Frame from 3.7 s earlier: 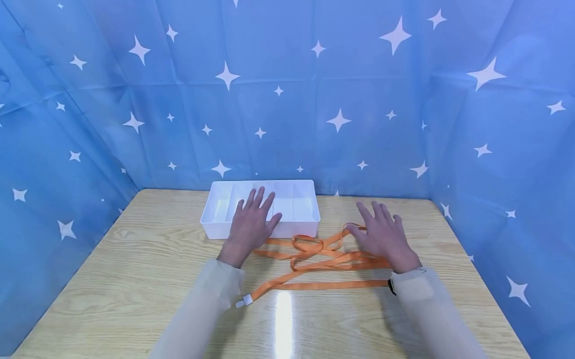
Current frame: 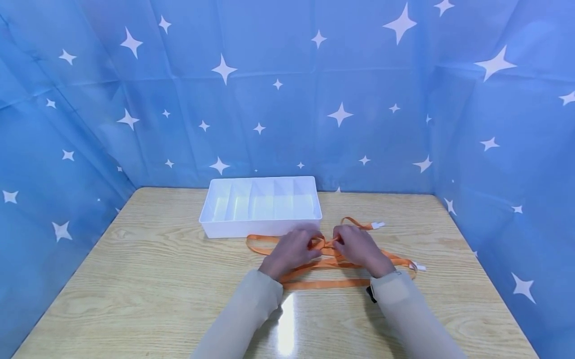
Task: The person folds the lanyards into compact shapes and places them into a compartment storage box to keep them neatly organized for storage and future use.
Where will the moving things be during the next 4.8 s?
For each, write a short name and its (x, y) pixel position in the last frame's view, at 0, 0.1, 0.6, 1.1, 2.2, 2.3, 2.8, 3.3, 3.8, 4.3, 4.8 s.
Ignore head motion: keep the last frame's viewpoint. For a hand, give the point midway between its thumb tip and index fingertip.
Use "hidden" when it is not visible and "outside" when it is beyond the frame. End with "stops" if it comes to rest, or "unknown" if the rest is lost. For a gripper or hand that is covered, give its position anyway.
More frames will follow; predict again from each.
orange lanyard with white clip: (325, 242) (325, 242) (326, 236) (325, 231) (321, 219) (321, 217) (326, 222) (317, 228) stops
left hand: (329, 248) (330, 247) (334, 239) (329, 236) (321, 215) (322, 212) (321, 205) (318, 203) (321, 203) stops
right hand: (342, 246) (340, 245) (338, 240) (335, 235) (336, 231) (336, 230) (336, 233) (329, 241) (321, 234) stops

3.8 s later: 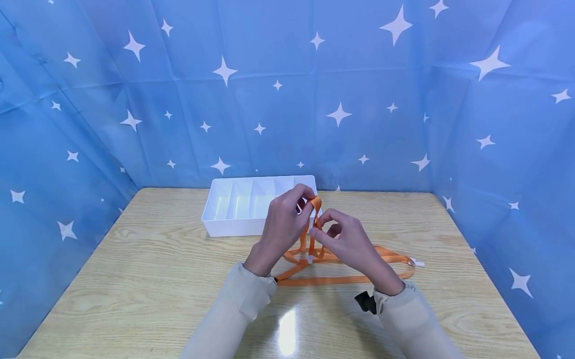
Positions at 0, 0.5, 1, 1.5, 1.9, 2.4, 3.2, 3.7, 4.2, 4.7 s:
right hand: (321, 231) (320, 229) (324, 231) (322, 233) (319, 235) (317, 239) (315, 240) (313, 231) (314, 215) (310, 217)

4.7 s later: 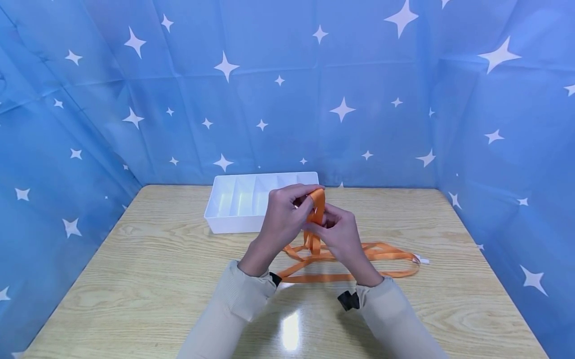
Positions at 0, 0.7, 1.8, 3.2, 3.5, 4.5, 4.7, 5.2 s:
orange lanyard with white clip: (315, 218) (312, 218) (308, 222) (319, 220) (324, 222) (330, 220) stops
left hand: (326, 192) (320, 186) (310, 185) (310, 202) (318, 209) (330, 218) (331, 218) (336, 231)
right hand: (313, 215) (311, 228) (310, 241) (324, 225) (326, 217) (336, 206) stops

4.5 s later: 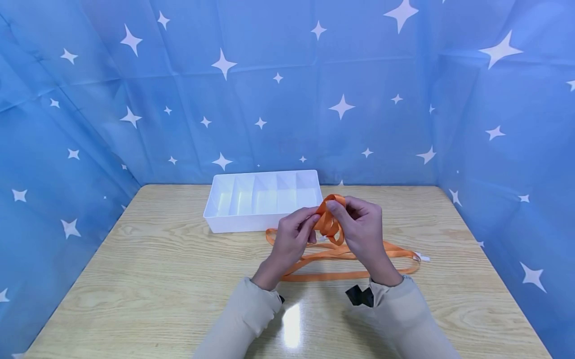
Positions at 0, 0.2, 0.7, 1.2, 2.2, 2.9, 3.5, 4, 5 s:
left hand: (330, 216) (331, 217) (336, 230) (343, 240) (338, 235) (331, 226) (323, 213) (323, 214) (330, 224)

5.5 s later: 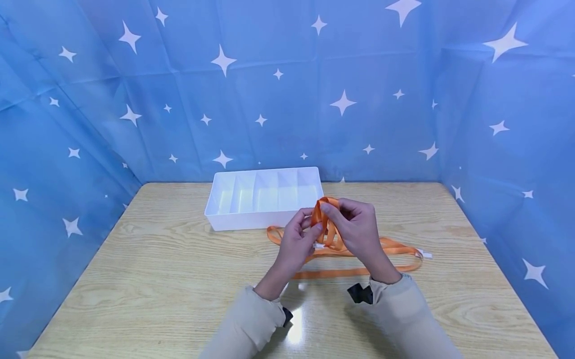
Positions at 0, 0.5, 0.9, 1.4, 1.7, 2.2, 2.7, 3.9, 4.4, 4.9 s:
left hand: (331, 219) (333, 230) (337, 237) (347, 244) (347, 245) (341, 236) (336, 236) (335, 234) (335, 231) (332, 230)
right hand: (330, 208) (329, 208) (329, 211) (329, 210) (329, 209) (331, 208) (332, 209) (352, 215) (342, 209) (332, 222)

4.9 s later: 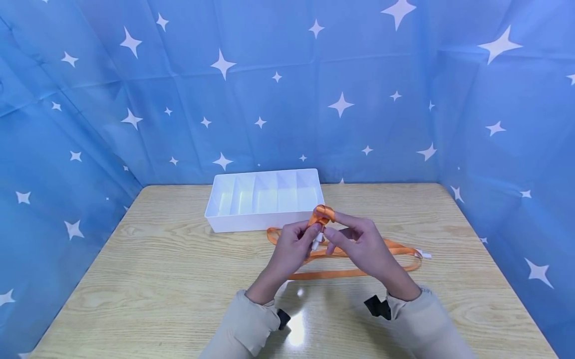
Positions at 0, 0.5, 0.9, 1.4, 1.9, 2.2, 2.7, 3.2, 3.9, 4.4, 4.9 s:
orange lanyard with white clip: (322, 216) (320, 218) (318, 223) (318, 231) (319, 230) (321, 229) (325, 232) (324, 232) (322, 229) (320, 227) (315, 219)
right hand: (331, 223) (325, 237) (323, 248) (328, 262) (326, 255) (332, 246) (335, 247) (338, 229) (340, 230) (339, 228) (342, 218)

